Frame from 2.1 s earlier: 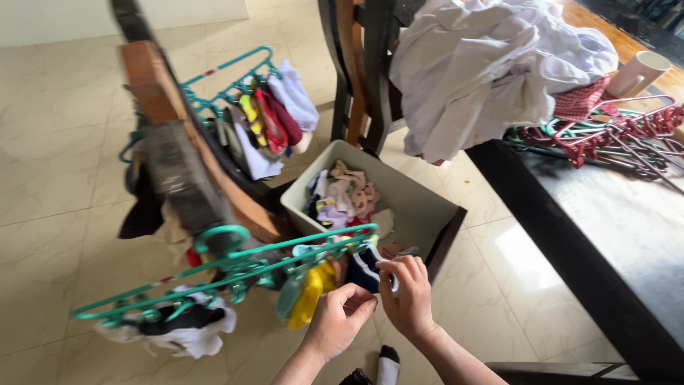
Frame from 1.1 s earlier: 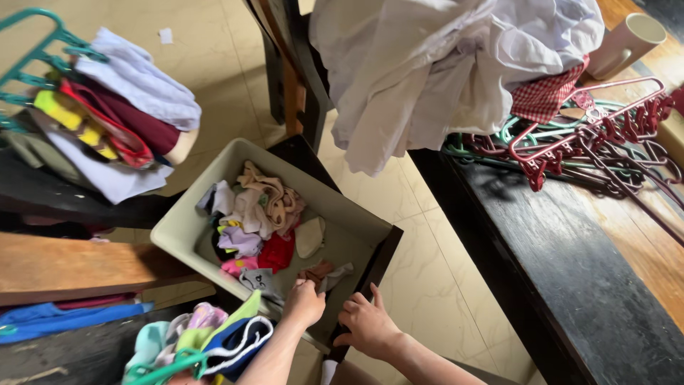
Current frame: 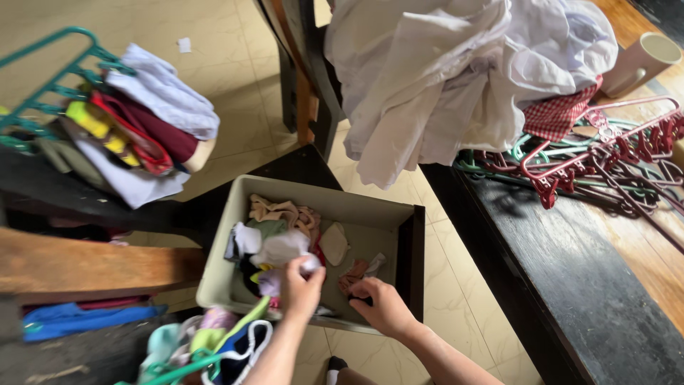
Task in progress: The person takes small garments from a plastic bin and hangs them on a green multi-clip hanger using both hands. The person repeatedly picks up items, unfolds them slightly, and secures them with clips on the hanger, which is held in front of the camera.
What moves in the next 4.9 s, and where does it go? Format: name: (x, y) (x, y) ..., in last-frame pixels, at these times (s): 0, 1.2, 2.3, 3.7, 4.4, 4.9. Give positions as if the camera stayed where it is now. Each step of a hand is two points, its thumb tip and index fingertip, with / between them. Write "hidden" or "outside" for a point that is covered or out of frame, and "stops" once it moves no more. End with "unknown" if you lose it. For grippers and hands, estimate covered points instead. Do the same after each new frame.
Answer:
green multi-clip hanger with garments: (176, 372) (176, 372) (176, 372) (176, 372) (155, 334) (113, 377)
small white garment: (284, 249) outside outside outside outside outside
left hand: (321, 269)/(306, 258) outside outside outside outside outside
right hand: (351, 304)/(352, 291) outside outside outside outside outside

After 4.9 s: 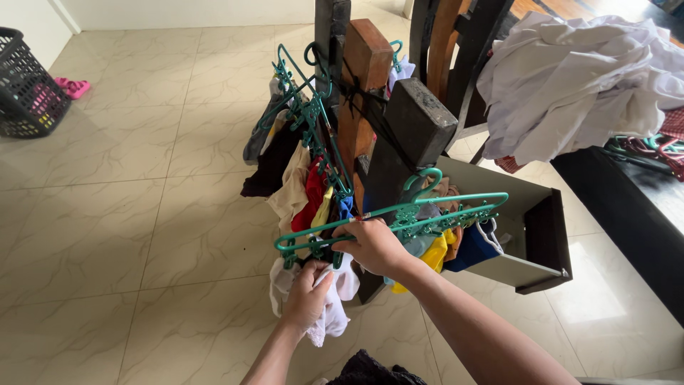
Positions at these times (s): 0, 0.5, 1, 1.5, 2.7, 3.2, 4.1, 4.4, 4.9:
small white garment: (330, 305) (338, 302) (343, 299) (343, 276) stops
left hand: (331, 273)/(333, 271) (326, 269)/(329, 261) (345, 281)/(332, 266) (305, 280)/(265, 265) (432, 277)/(416, 257) (427, 271)/(405, 249) (511, 267)/(499, 255) (506, 250)/(484, 234) (459, 238)/(448, 233)
right hand: (336, 248)/(337, 239) (336, 253)/(335, 243) (361, 262)/(353, 242) (394, 281)/(388, 268) (435, 276)/(433, 270) (442, 260)/(457, 231) (498, 240)/(491, 240) (521, 233)/(512, 230) (509, 240)/(499, 236)

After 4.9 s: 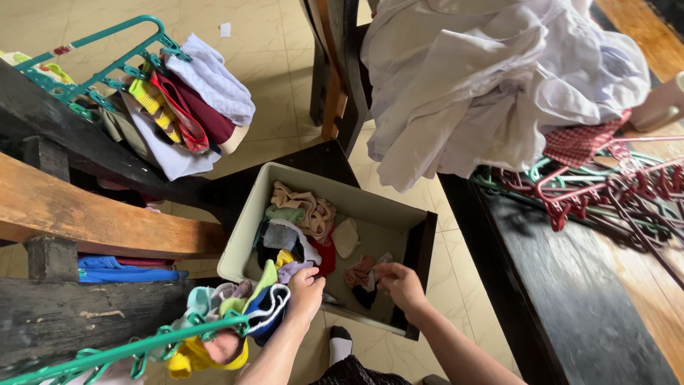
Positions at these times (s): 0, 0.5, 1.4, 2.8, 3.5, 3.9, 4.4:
grey and black sock: (284, 236) (287, 242) (383, 259) outside outside outside outside
left hand: (323, 278)/(318, 267) (325, 266)/(304, 254) (372, 263)/(373, 270) outside outside outside outside
right hand: (385, 278)/(377, 270) (374, 296)/(366, 289) (389, 244)/(380, 248) outside/(234, 375) outside outside outside/(215, 374)

